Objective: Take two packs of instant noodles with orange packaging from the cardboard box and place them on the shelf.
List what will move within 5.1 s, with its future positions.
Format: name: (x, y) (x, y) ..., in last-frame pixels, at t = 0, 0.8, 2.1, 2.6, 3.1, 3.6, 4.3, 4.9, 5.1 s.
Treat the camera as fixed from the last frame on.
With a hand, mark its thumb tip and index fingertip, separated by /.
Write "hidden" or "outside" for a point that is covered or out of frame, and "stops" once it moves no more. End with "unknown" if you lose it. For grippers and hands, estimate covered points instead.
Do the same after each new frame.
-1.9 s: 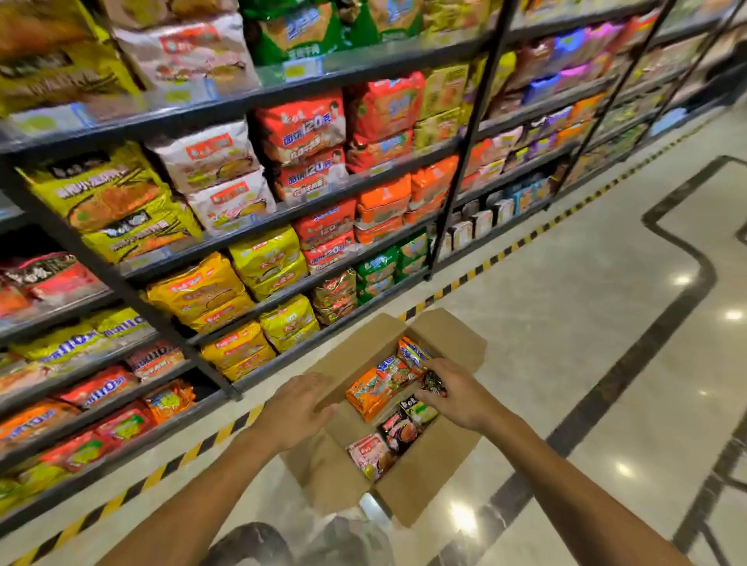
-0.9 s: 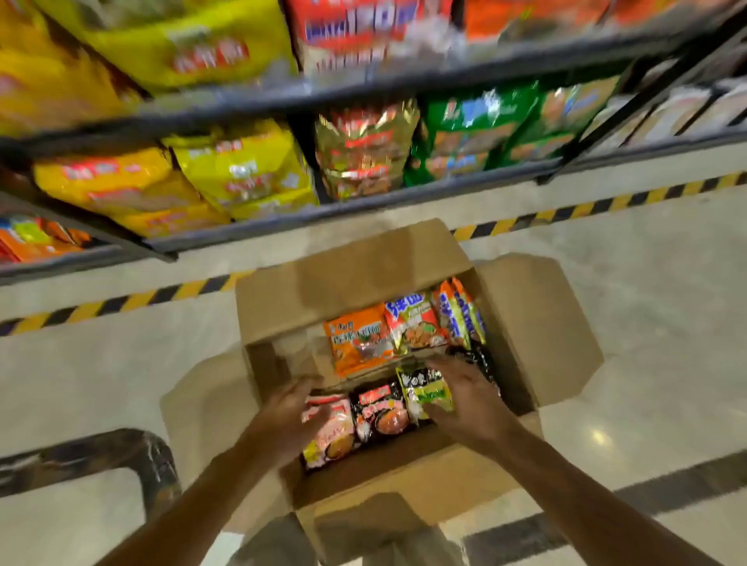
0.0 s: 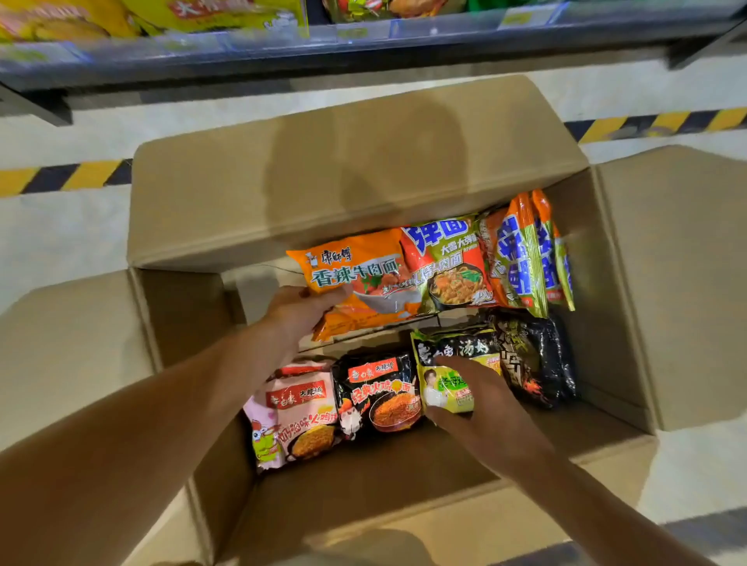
orange instant noodle pack: (356, 281) (226, 342) hidden hidden hidden hidden hidden hidden hidden
left hand: (352, 283)/(338, 295) (232, 356)/(207, 342) unknown
right hand: (428, 409)/(435, 356) (346, 306)/(399, 287) unknown

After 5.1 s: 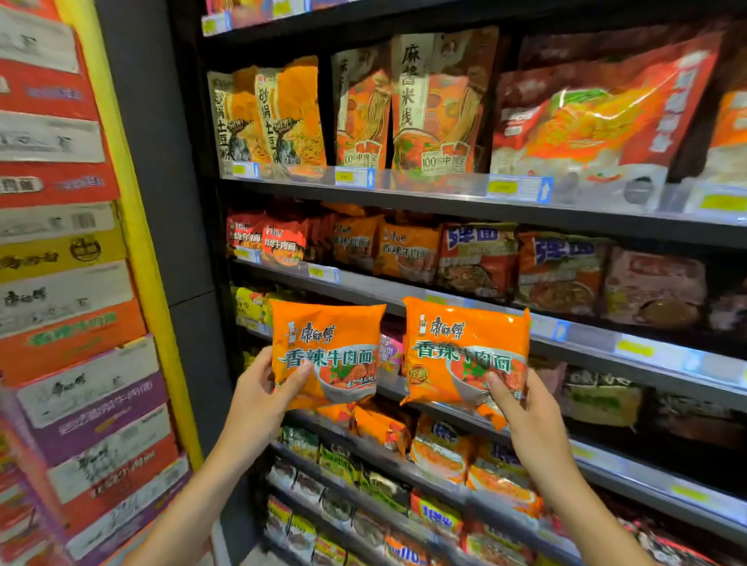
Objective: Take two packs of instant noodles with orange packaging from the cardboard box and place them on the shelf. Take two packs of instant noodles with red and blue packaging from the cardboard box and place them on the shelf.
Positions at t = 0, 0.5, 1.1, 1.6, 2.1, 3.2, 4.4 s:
orange instant noodle pack: (328, 352) (295, 244) (337, 240) (338, 240) (329, 234) (329, 234) hidden
orange instant noodle pack: (466, 356) (409, 288) (393, 265) (393, 253) (385, 241) (381, 246) hidden
left hand: (308, 366)/(306, 349) (298, 267)/(293, 249) (337, 250)/(332, 246) (328, 248)/(320, 227) (346, 259)/(348, 260) (347, 269)/(356, 255) outside
right hand: (490, 377)/(484, 361) (422, 306)/(429, 298) (405, 283)/(413, 274) (406, 266)/(413, 259) (399, 247)/(403, 255) (401, 262)/(421, 273) outside

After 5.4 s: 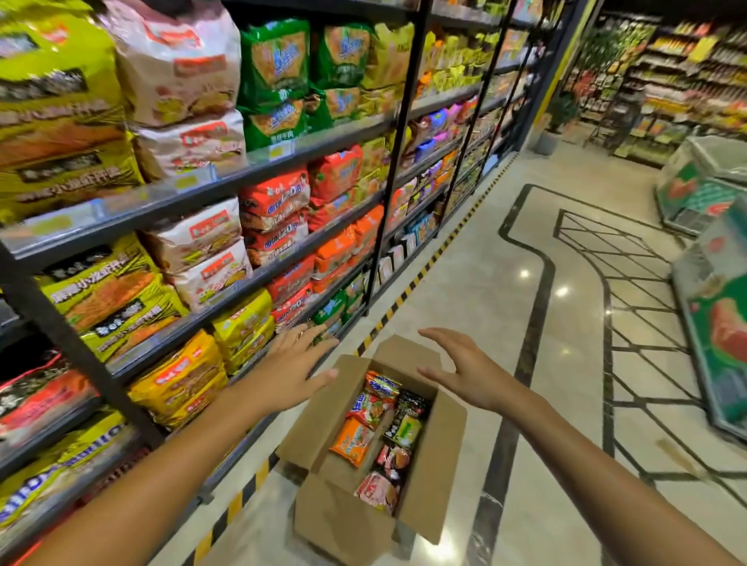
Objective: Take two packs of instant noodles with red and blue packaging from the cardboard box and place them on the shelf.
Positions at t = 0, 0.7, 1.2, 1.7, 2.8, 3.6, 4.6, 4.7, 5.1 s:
orange instant noodle pack: (353, 441) (353, 441) (353, 441) (353, 441) (354, 438) (344, 449) (341, 459) stops
left hand: (339, 370)/(338, 339) (415, 357)/(386, 346) (390, 384)/(370, 380) (368, 412)/(357, 407) (356, 447)/(341, 456) (347, 456)/(341, 458) (347, 465)/(339, 466) stops
right hand: (418, 366)/(420, 329) (443, 335)/(427, 315) (416, 348)/(401, 334) (402, 368)/(390, 358) (400, 426)/(389, 418) (365, 441)/(357, 433) (358, 447)/(360, 428) (358, 448)/(362, 431) (356, 452)/(362, 441)

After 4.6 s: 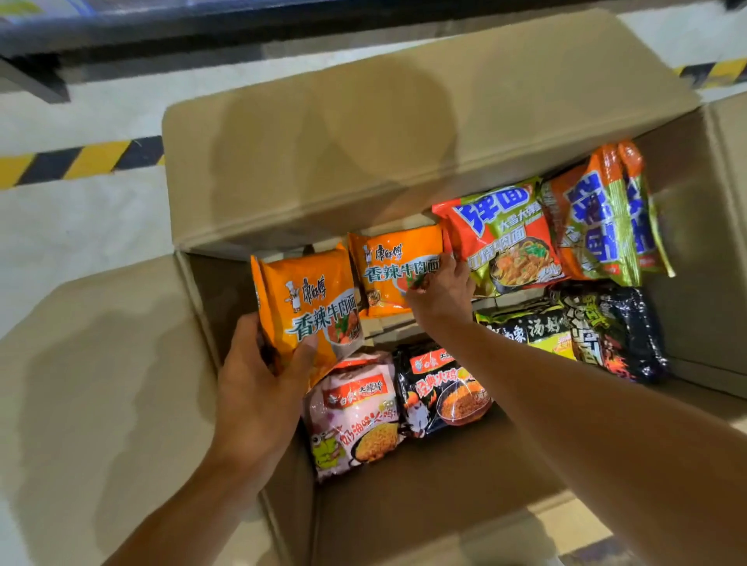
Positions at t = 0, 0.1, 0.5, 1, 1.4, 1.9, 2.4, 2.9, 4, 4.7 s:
orange instant noodle pack: (309, 310) (308, 308) (300, 310) (283, 333) hidden hidden hidden hidden hidden hidden
left hand: (314, 338)/(293, 317) (313, 336)/(290, 318) (309, 332)/(281, 318) (287, 364)/(261, 341) unknown
right hand: (406, 288)/(450, 256) (404, 291)/(449, 265) (393, 295)/(428, 282) (399, 288)/(413, 295) outside/(734, 279) unknown

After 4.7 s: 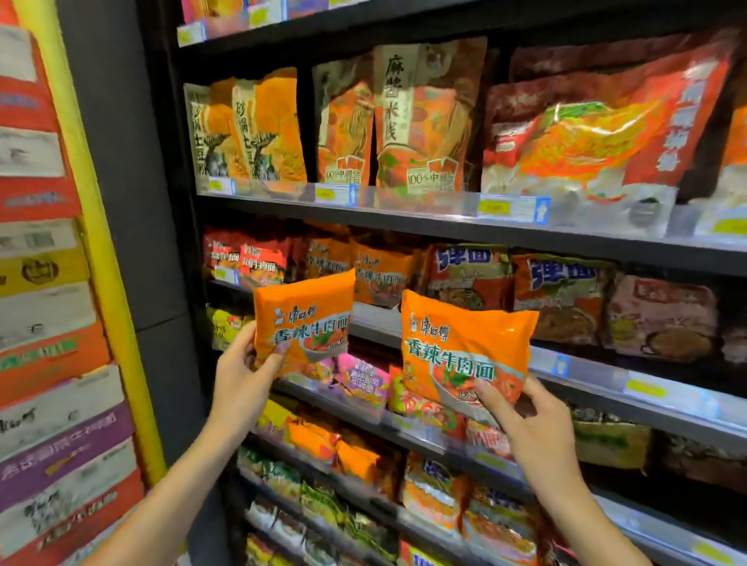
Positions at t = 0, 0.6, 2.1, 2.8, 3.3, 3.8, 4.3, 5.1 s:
orange instant noodle pack: (305, 321) (312, 257) (317, 263) (317, 263) (317, 263) (317, 263) (317, 263) hidden
orange instant noodle pack: (465, 355) (430, 298) (393, 284) stops
left hand: (290, 342)/(285, 318) (287, 263)/(287, 242) (316, 297)/(327, 277) (321, 291)/(333, 276) (357, 307)/(368, 284) (364, 312)/(371, 287) (353, 306)/(360, 286) (500, 459)/(525, 434)
right hand: (478, 387)/(480, 376) (399, 304)/(404, 292) (373, 284)/(390, 291) (371, 285)/(394, 305) (401, 296)/(415, 307) (428, 332)/(444, 317) (401, 331)/(418, 307) (571, 506)/(603, 475)

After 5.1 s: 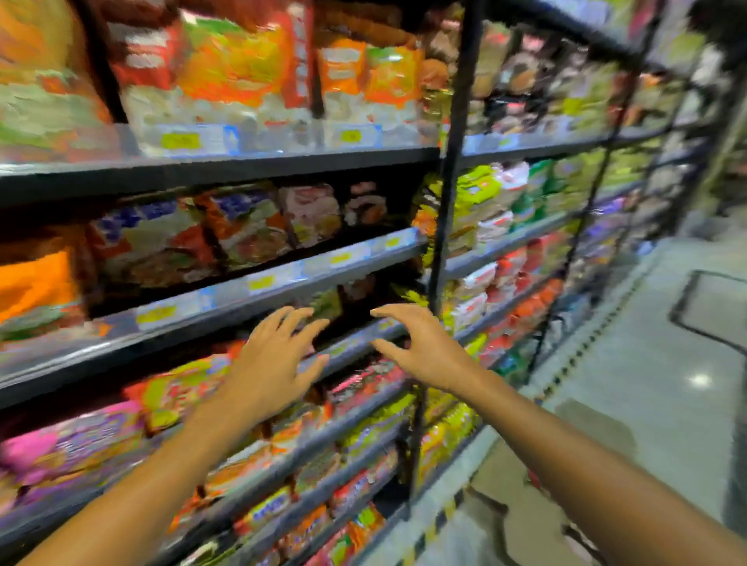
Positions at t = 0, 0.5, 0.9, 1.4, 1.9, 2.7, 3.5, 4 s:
left hand: (325, 354)/(318, 329) (651, 403)/(619, 382) (736, 422)/(714, 395) (693, 384)/(670, 373) (676, 391)/(654, 384) (617, 414)/(599, 405) (584, 489)/(570, 486) (579, 500)/(564, 492)
right hand: (375, 341)/(374, 313) outside/(746, 390) outside outside (738, 382)/(723, 374) (652, 401)/(638, 394) (579, 457)/(569, 445) (574, 469)/(574, 463)

